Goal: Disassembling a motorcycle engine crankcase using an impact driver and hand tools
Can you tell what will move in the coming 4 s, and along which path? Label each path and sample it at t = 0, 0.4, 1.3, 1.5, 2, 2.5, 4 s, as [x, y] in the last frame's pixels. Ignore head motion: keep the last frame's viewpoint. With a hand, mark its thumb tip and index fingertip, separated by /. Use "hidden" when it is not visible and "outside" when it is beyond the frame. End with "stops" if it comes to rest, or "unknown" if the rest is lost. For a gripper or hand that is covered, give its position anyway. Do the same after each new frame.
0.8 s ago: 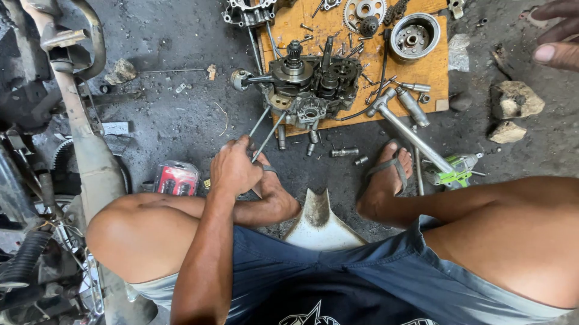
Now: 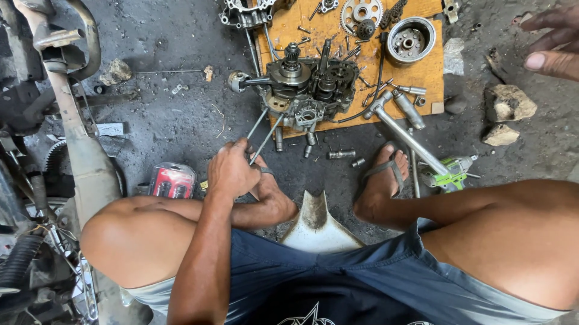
left hand: [253, 164]/[249, 152] [253, 164]/[248, 155] [251, 166]/[250, 156] [253, 166]/[250, 156] [253, 169]/[250, 151] [251, 171]/[250, 160] [260, 190]/[261, 174]

